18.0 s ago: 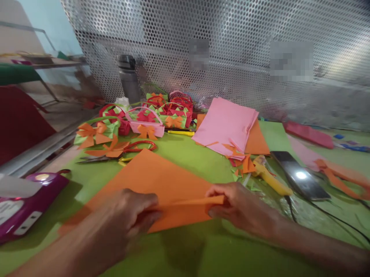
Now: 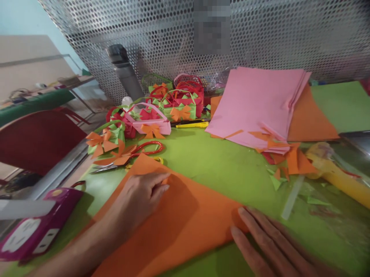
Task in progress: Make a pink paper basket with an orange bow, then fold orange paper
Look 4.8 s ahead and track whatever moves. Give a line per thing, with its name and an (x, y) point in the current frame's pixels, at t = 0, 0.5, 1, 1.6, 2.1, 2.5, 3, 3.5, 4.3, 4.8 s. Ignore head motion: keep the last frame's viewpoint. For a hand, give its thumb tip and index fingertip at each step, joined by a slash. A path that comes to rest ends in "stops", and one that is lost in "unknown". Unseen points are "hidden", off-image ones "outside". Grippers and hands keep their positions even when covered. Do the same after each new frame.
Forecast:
orange paper sheet: (168, 215) (159, 223) (146, 218) (135, 215) (139, 214) (135, 218) (158, 211) (164, 208) (158, 209) (143, 208)
left hand: (164, 183)/(170, 175) (166, 184)/(170, 183) (181, 231)/(185, 212) outside/(195, 209) outside/(195, 207) outside/(194, 207) outside/(222, 216) outside/(231, 261) outside/(166, 275) outside/(203, 244)
right hand: (263, 269)/(230, 229) outside/(233, 235) outside/(230, 232) (200, 258)/(202, 204) outside/(240, 217) (256, 271)/(255, 212) (225, 214)/(202, 191) (236, 215)/(205, 188) (232, 215)/(201, 187) (200, 215)/(204, 219)

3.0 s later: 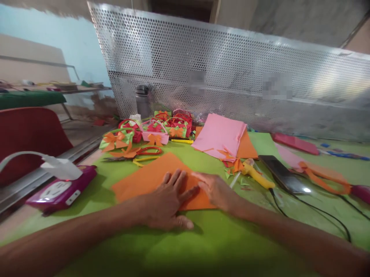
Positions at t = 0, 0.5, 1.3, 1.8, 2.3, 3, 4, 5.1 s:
orange paper sheet: (162, 181) (163, 184) (161, 181) (152, 178) (138, 190) (142, 189) (148, 187) (171, 165)
left hand: (195, 229)/(198, 186) (211, 269)/(201, 204) (167, 259)/(171, 196) (184, 255)/(187, 197) (183, 266)/(178, 200) (176, 273)/(177, 202) (172, 273)/(177, 202) (185, 193)/(172, 196)
right hand: (200, 182)/(188, 174) (206, 192)/(189, 177) (204, 191)/(187, 177) (186, 185)/(188, 189) (182, 200)/(191, 195) (206, 192)/(212, 188) (225, 182)/(229, 179) (194, 196)/(198, 196)

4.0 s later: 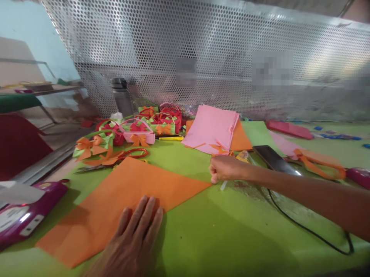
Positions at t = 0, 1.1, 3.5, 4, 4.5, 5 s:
orange paper sheet: (127, 202) (155, 171) (153, 169) (156, 169) (155, 173) (157, 173)
left hand: outside/(162, 215) (173, 202)/(156, 209) (272, 146)/(259, 154) (188, 183)/(188, 191) (169, 208)/(176, 196) (170, 213)/(177, 196)
right hand: (217, 182)/(221, 179) (184, 202)/(188, 203) (181, 201)/(186, 202) (199, 190)/(200, 194) (235, 199)/(224, 202) (255, 222)/(230, 200)

